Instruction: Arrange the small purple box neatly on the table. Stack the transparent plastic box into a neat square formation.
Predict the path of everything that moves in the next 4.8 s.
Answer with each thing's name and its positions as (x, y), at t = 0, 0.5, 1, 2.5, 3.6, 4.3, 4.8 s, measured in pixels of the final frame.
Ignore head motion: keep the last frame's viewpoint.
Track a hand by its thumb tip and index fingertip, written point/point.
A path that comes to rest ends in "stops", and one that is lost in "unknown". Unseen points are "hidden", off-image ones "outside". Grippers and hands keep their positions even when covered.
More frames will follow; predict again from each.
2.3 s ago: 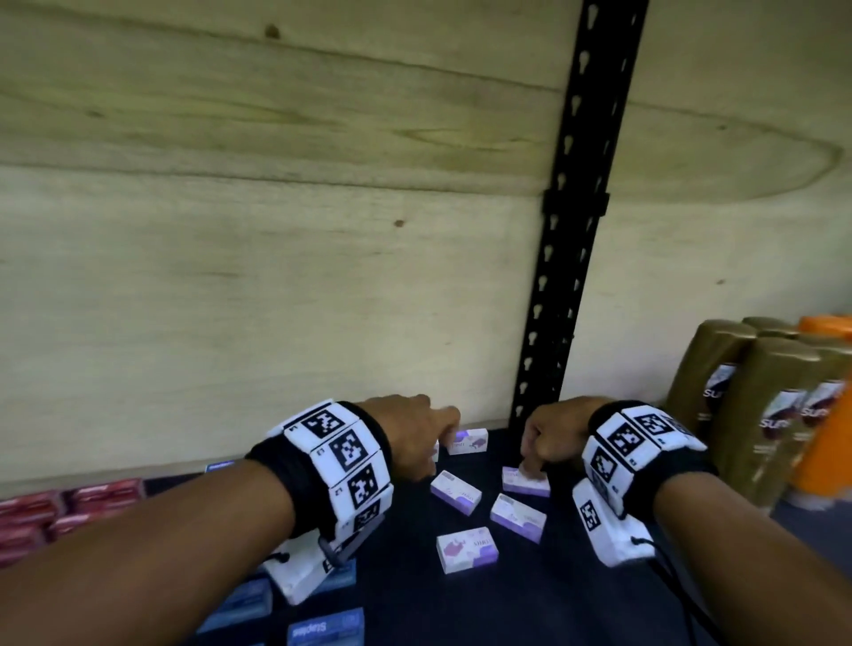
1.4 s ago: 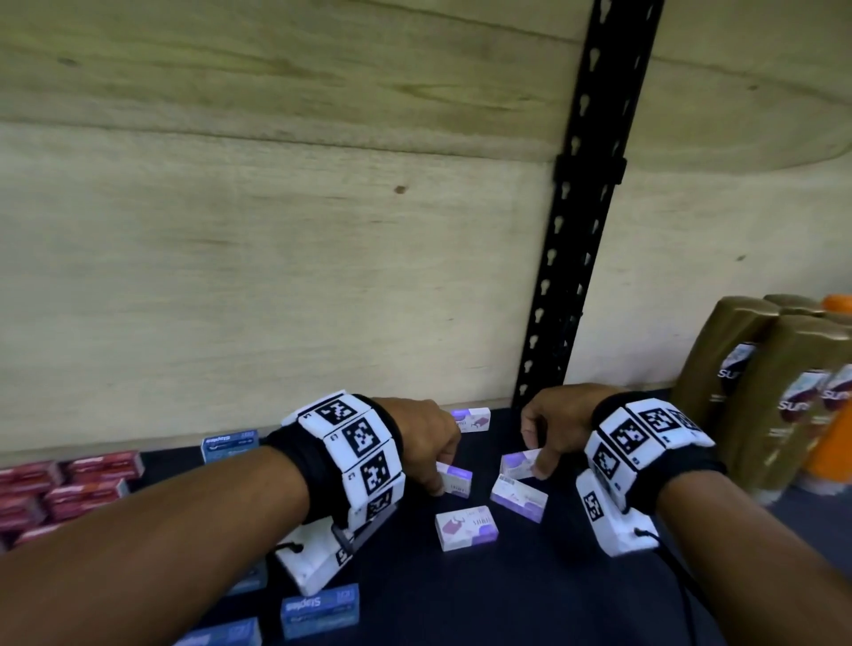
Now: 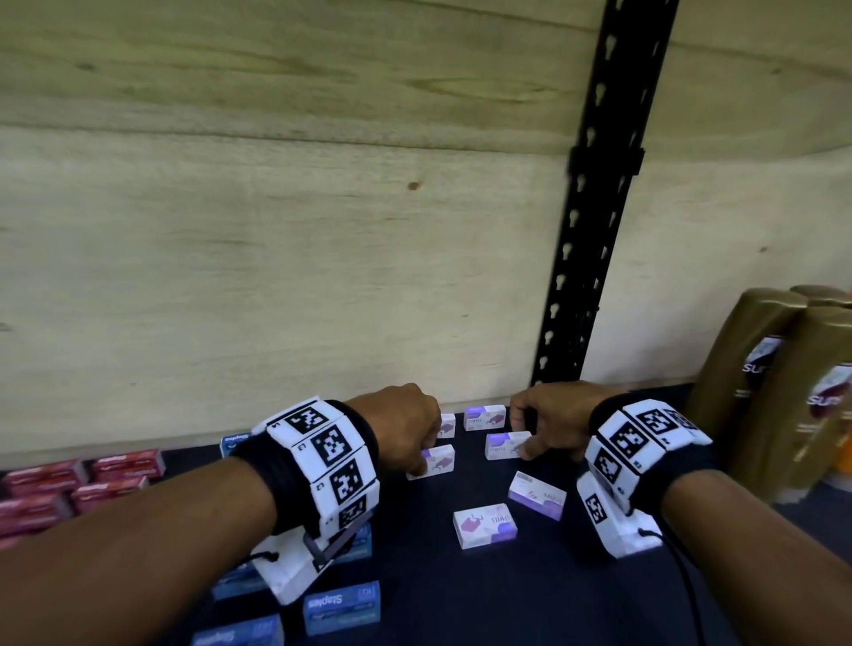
small purple and white box: (485, 526) (485, 526) (488, 527) (439, 519) (454, 491) (456, 494) hidden
small purple and white box: (537, 494) (537, 494) (533, 498) (529, 490) (517, 480) (526, 485) hidden
left hand: (423, 463)/(425, 448) (479, 502)/(453, 480) (484, 537)/(456, 510) (431, 499)/(460, 489) (446, 488)/(434, 469) (277, 485)/(267, 443) outside
right hand: (517, 452)/(521, 432) (512, 449)/(531, 430) (528, 522)/(545, 505) (544, 479)/(512, 479) (519, 481)/(518, 468) (469, 417)/(475, 405) outside

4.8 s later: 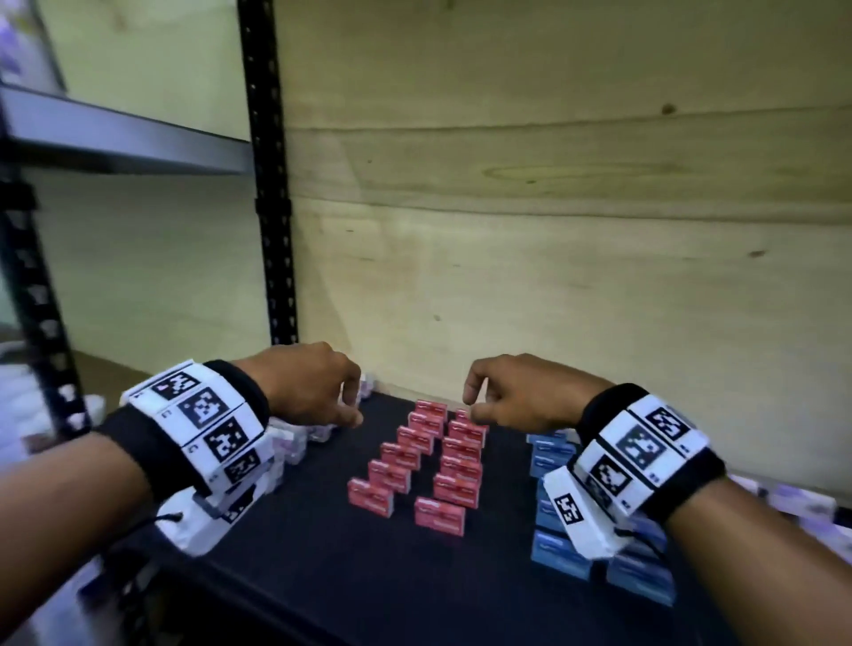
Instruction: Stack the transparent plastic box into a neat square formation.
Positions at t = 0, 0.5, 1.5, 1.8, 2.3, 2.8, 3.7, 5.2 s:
transparent paper clip box: hidden (189, 449) (196, 469) (202, 477) (211, 479) (206, 475) stops
transparent paper clip box: hidden (234, 464) (240, 481) (244, 488) (251, 492) stops
transparent paper clip box: hidden (209, 422) hidden hidden hidden (211, 428) (226, 438) (222, 454)
transparent paper clip box: hidden (271, 438) (271, 438) (271, 438) (271, 438) (270, 440) (283, 455) (272, 476)
transparent paper clip box: hidden (216, 414) (216, 414) (216, 414) (216, 414) (216, 414) (216, 414) (227, 441)
transparent paper clip box: hidden (285, 412) (285, 412) (285, 412) (285, 412) (285, 412) (285, 412) (286, 461)
left hand: (365, 420)/(349, 405) (204, 416)/(219, 406) (210, 443)/(229, 438) (215, 449)/(233, 443) (217, 453)/(240, 447) (215, 400)/(232, 399) (225, 425)/(248, 417) (222, 431)/(249, 421)
right hand: (459, 413)/(463, 403) (260, 443)/(272, 429) (238, 477)/(246, 458) (245, 481)/(250, 464) (246, 486)/(252, 469) (260, 425)/(262, 410) (272, 451)/(266, 437) (266, 461)/(264, 448)

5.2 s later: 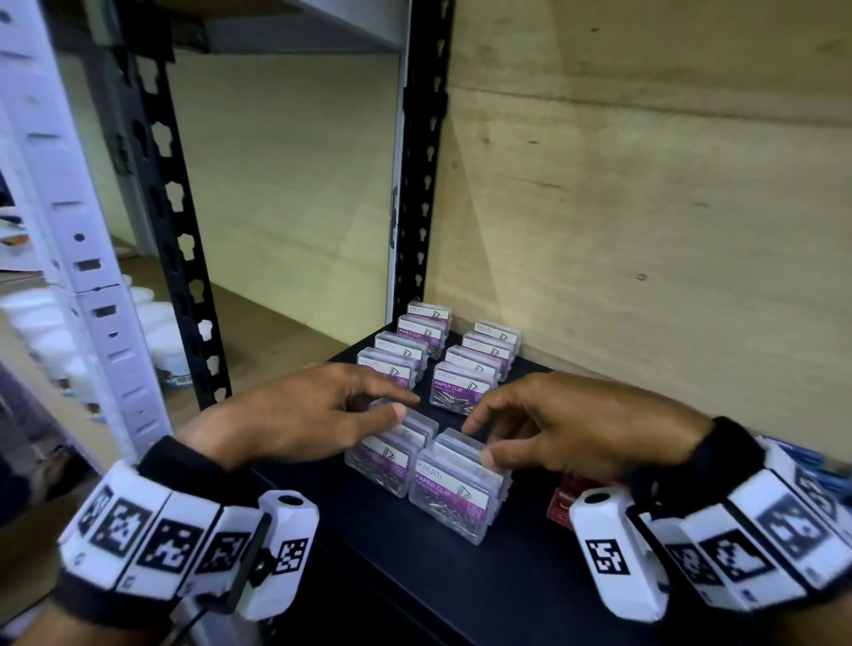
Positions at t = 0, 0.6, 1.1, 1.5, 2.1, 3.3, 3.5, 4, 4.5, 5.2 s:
transparent paper clip box: (386, 368) (387, 372) (403, 384) (421, 398) (427, 411) (417, 404) stops
transparent paper clip box: (459, 389) (462, 386) (473, 403) (481, 422) (488, 436) stops
transparent paper clip box: (401, 349) (401, 349) (401, 349) (401, 349) (401, 349) (403, 357) (402, 359) (421, 373) (438, 386) (439, 395)
transparent paper clip box: (474, 362) (474, 362) (474, 362) (474, 362) (474, 362) (470, 370) (470, 372) (478, 389) (490, 408) (493, 418)
left hand: (415, 412)/(434, 396) (398, 353)/(402, 348) (412, 365)/(419, 359) (425, 380)/(432, 376) (435, 399)/(438, 397) (415, 336)/(416, 331) (416, 340)/(417, 336) (435, 358)/(436, 353) (449, 380)/(450, 376) (445, 392)/(450, 389)
right hand: (472, 460)/(455, 434) (475, 385)/(461, 366) (481, 401)/(470, 384) (491, 425)/(480, 406) (498, 444)/(482, 425) (478, 364)/(468, 348) (478, 368)/(465, 351) (485, 384)/(474, 366) (496, 408)/(484, 390) (502, 427)/(486, 407)

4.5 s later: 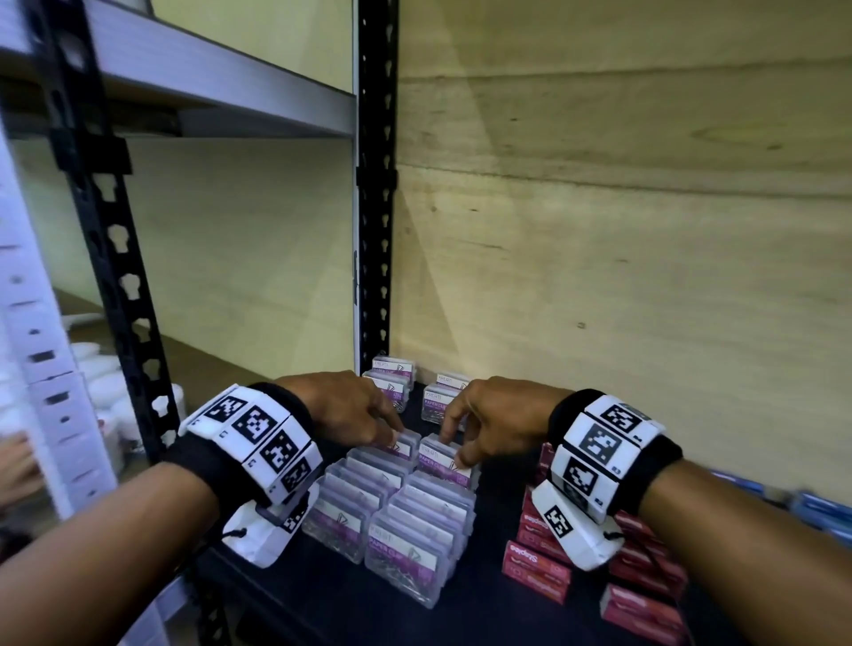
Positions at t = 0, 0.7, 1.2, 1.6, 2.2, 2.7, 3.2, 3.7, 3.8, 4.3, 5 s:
transparent paper clip box: (387, 388) (387, 388) (387, 388) (387, 388) (386, 391) (387, 393) (397, 414) (398, 430) stops
transparent paper clip box: (441, 404) (441, 404) (441, 404) (441, 404) (447, 404) (447, 409) (450, 431) (451, 448) (450, 449) (453, 458) (455, 457)
left hand: (404, 438)/(408, 432) (399, 451)/(407, 446) (396, 450)/(409, 448) (404, 441)/(407, 448) (386, 375)/(389, 372) (394, 377)/(403, 370) (409, 393)/(420, 395) (412, 413)/(422, 419) (411, 415)/(421, 423) (408, 425)/(419, 435) (299, 539)/(378, 416)
right hand: (451, 463)/(441, 445) (454, 483)/(441, 463) (453, 483)/(437, 464) (448, 471)/(437, 462) (440, 398)/(436, 380) (446, 402)/(443, 387) (448, 423)/(445, 409) (447, 444)/(444, 430) (449, 448)/(443, 433) (450, 460)/(444, 444) (411, 431)/(413, 419)

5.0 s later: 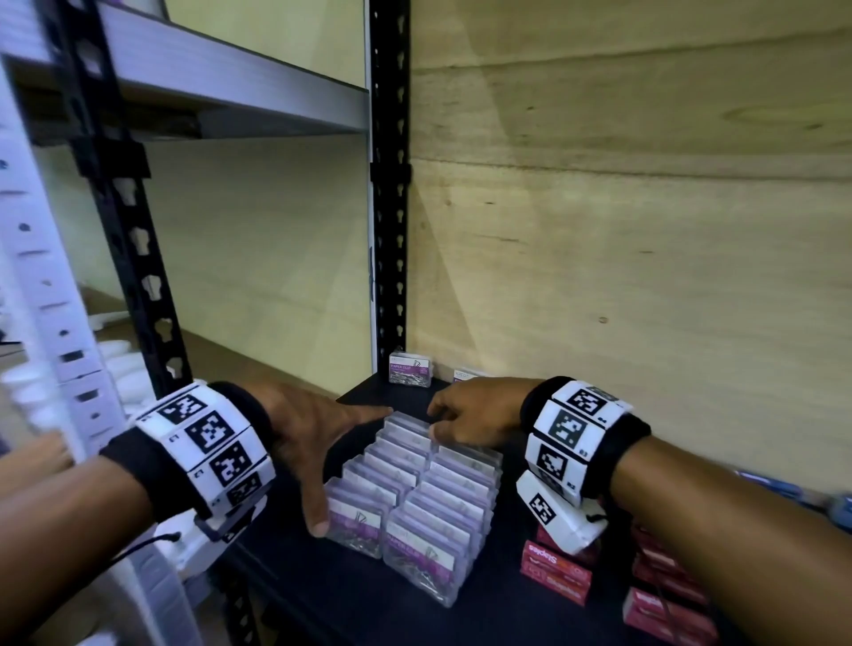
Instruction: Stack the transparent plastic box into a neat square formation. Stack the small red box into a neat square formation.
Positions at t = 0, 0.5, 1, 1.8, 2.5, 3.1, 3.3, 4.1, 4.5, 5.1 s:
transparent paper clip box: (410, 369) (410, 369) (410, 369) (410, 369) (411, 368) (410, 376) (418, 392) (434, 418) stops
transparent paper clip box: (467, 376) (467, 376) (467, 376) (467, 376) (472, 381) (476, 387) (480, 397) (484, 434) stops
left hand: (317, 534)/(394, 413) (350, 544)/(393, 418) (354, 538)/(397, 409) (401, 422)/(401, 365) (401, 353)/(414, 337) (400, 366)/(416, 359) (406, 378)/(426, 375) (419, 409)/(443, 413) (417, 412)/(442, 414) (443, 405)/(457, 384)
right hand: (427, 429)/(429, 416) (425, 434)/(433, 438) (421, 436)/(450, 440) (466, 401)/(474, 406) (483, 379)/(488, 363) (486, 391)/(495, 375) (488, 399)/(498, 383) (493, 440)/(495, 427) (491, 448)/(492, 437) (523, 441)/(515, 419)

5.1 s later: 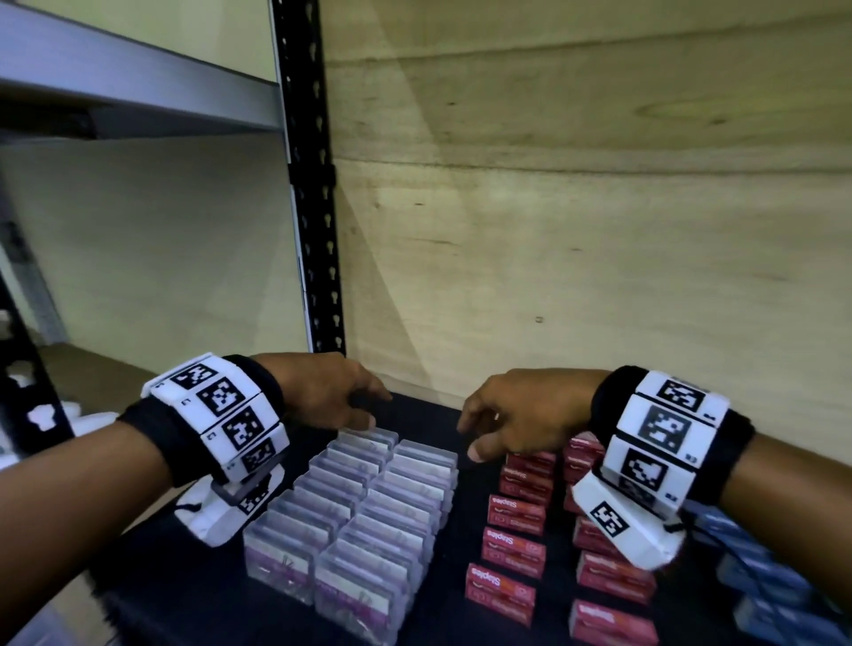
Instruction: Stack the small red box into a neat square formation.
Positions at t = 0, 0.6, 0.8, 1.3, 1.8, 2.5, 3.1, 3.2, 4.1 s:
small red staples box: (499, 593) (498, 587) (499, 586) outside outside outside outside stops
small red staples box: (612, 625) (613, 628) (608, 628) outside outside outside outside stops
left hand: (380, 423)/(397, 397) (514, 593)/(523, 547) (498, 598)/(516, 564) outside outside outside outside outside/(544, 633) (517, 523)/(513, 501)
right hand: (464, 455)/(457, 430) (616, 613)/(609, 574) outside/(624, 620) outside outside outside outside outside (655, 586)/(639, 557)

